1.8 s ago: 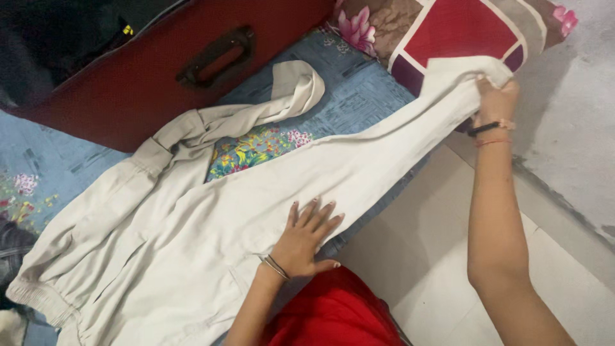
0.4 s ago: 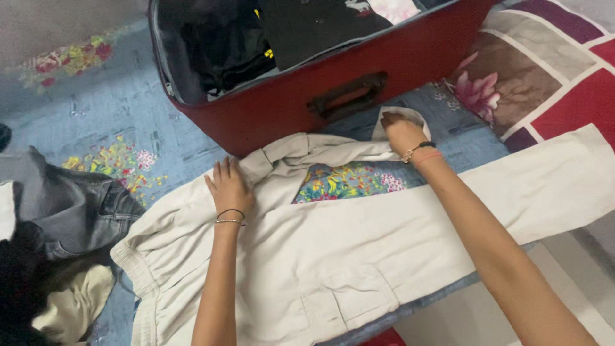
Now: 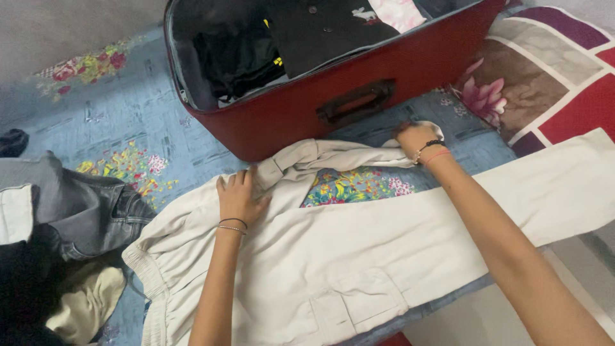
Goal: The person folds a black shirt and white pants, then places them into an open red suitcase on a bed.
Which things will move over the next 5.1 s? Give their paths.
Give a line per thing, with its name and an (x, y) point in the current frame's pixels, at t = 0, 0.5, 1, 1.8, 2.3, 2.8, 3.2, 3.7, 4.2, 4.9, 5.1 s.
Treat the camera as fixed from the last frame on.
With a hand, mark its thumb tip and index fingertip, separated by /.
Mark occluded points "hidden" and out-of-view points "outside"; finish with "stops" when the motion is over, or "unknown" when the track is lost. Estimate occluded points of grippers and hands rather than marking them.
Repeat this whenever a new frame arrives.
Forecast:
white cargo pants: (346, 245) (349, 242) (346, 242) (347, 239) (357, 237) (353, 242) (355, 256) (355, 257) (364, 243) (374, 214) (383, 212)
left hand: (266, 198)/(252, 169) (248, 188)/(250, 171) (255, 207)/(254, 197) (271, 208)/(260, 181) (269, 234)/(255, 216) (280, 274)/(282, 246) (328, 310)/(345, 284) (362, 329)/(372, 302) (378, 305)/(383, 278) (405, 267)/(411, 246) (417, 276)/(420, 251)
right hand: (404, 139)/(397, 136) (508, 111)/(527, 97) (443, 131)/(432, 125) (460, 139)/(443, 120) (534, 95)/(531, 97) (598, 117)/(582, 97) (586, 162)/(586, 163) (600, 183)/(605, 184) (597, 151)/outside (597, 128)/outside outside

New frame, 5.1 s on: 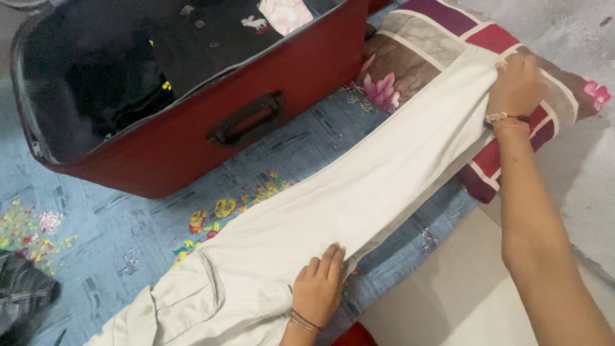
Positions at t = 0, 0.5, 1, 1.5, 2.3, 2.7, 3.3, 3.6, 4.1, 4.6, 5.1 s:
white cargo pants: (303, 216) (307, 216) (304, 231) (290, 239) (271, 268) (278, 272) (265, 279) (265, 269) (264, 269) (256, 272) (256, 297)
left hand: (340, 277)/(338, 250) (344, 269)/(345, 245) (351, 274)/(351, 249) (255, 341)/(249, 328) outside outside outside outside outside outside outside
right hand: (496, 78)/(503, 78) (501, 92)/(517, 87) (422, 152)/(427, 137) (293, 300)/(285, 288) (255, 311)/(240, 311) outside outside outside outside (261, 329)/(232, 326) (220, 300)/(212, 282)

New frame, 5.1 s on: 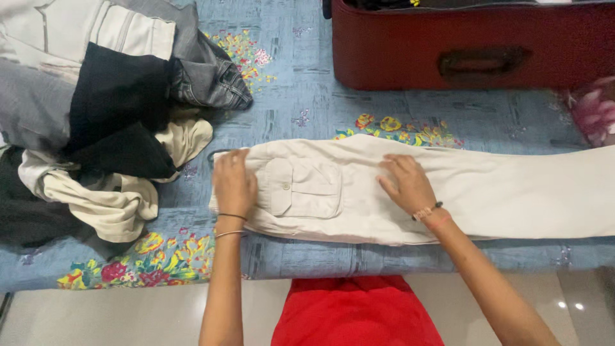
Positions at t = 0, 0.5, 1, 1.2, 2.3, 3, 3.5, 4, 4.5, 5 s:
white cargo pants: (418, 192) (420, 192) (419, 192) (416, 191) (418, 187) (432, 189) (431, 187) (433, 188) (431, 181) (435, 180)
left hand: (252, 174)/(245, 150) (312, 179)/(291, 154) (313, 182)/(292, 154) (315, 185)/(292, 154) (313, 181)/(295, 155) (383, 185)/(379, 183) (396, 144)/(386, 134) (386, 126)/(367, 129) (381, 124)/(380, 114) (433, 174)/(432, 147)
right hand: (381, 180)/(383, 164) (380, 181)/(377, 177) (365, 147)/(370, 155) (361, 130)/(363, 128) (368, 242)/(366, 220) (417, 242)/(414, 229) (452, 192)/(455, 172) (476, 145)/(477, 146) (478, 142)/(488, 130) (481, 193)/(489, 165)

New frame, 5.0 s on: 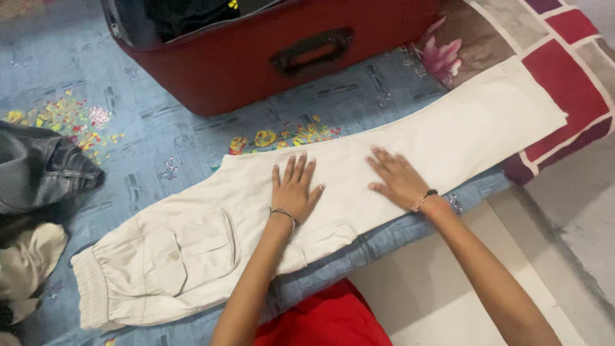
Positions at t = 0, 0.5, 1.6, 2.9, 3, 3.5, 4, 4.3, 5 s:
white cargo pants: (322, 192) (322, 192) (333, 186) (307, 204) (299, 211) (272, 219) (264, 215) (258, 220) (238, 227)
left hand: (322, 187)/(312, 160) (370, 178)/(360, 150) (401, 170)/(383, 141) (393, 157)/(392, 150) (376, 156)/(382, 155) (334, 175)/(305, 144) (262, 205)/(259, 175) (234, 231)/(221, 192) (124, 263)/(122, 226)
right hand: (371, 187)/(369, 156) (411, 148)/(413, 123) (509, 73)/(525, 64) (449, 140)/(455, 127) (411, 162)/(413, 149) (343, 206)/(341, 186) (279, 249)/(264, 220) (248, 272)/(226, 250) (137, 314)/(110, 304)

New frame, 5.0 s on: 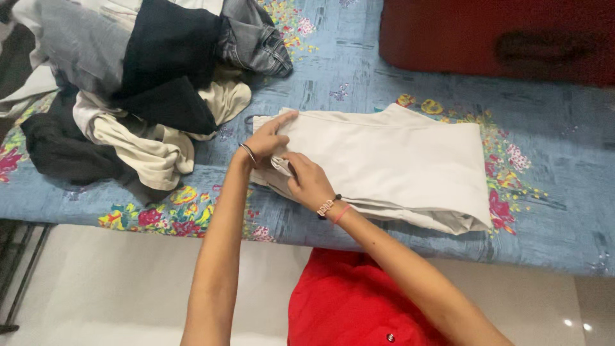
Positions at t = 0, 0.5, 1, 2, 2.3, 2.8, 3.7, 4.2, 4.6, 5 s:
white cargo pants: (375, 165) (370, 162) (368, 159) (388, 127) (387, 124) (386, 127) (385, 129) (428, 132) (459, 126) (448, 138)
left hand: (285, 142)/(296, 114) (278, 142)/(259, 109) (286, 129)/(268, 124) (282, 133)/(275, 118) (288, 133)/(275, 115) (299, 136)/(279, 111) (289, 125)/(285, 97) (384, 105)/(388, 65) (443, 142)/(447, 110) (437, 189)/(437, 146)
right hand: (293, 178)/(284, 158) (379, 167)/(380, 146) (469, 151)/(474, 150) (472, 175)/(503, 146) (495, 179)/(495, 161) (467, 181)/(464, 166) (362, 135)/(369, 111) (426, 96)/(398, 95) (504, 115)/(503, 101) (506, 141)/(521, 126)

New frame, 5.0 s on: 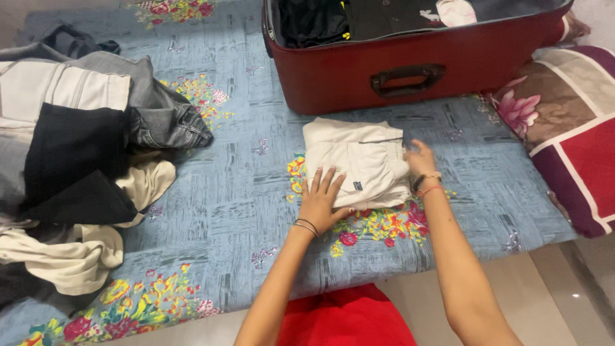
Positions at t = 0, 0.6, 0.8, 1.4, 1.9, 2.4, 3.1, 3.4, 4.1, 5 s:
white cargo pants: (356, 163) (351, 163) (351, 163) (351, 163) (351, 163) (351, 163) (356, 167) (353, 163) (341, 167) (344, 180)
left hand: (352, 211)/(341, 174) (357, 200)/(349, 178) (320, 161)/(301, 149) (303, 118)/(298, 127) (311, 111)/(301, 124) (307, 135)/(295, 124) (320, 211)/(318, 188) (322, 210)/(318, 190) (290, 181)/(303, 179) (307, 189)/(303, 197)
right hand: (404, 154)/(412, 139) (372, 159)/(380, 137) (373, 159)/(380, 141) (372, 157)/(379, 138) (371, 156)/(379, 136) (370, 159)/(378, 140) (398, 156)/(393, 158) (382, 147)/(377, 143) (352, 206)/(337, 189) (389, 191)/(383, 190)

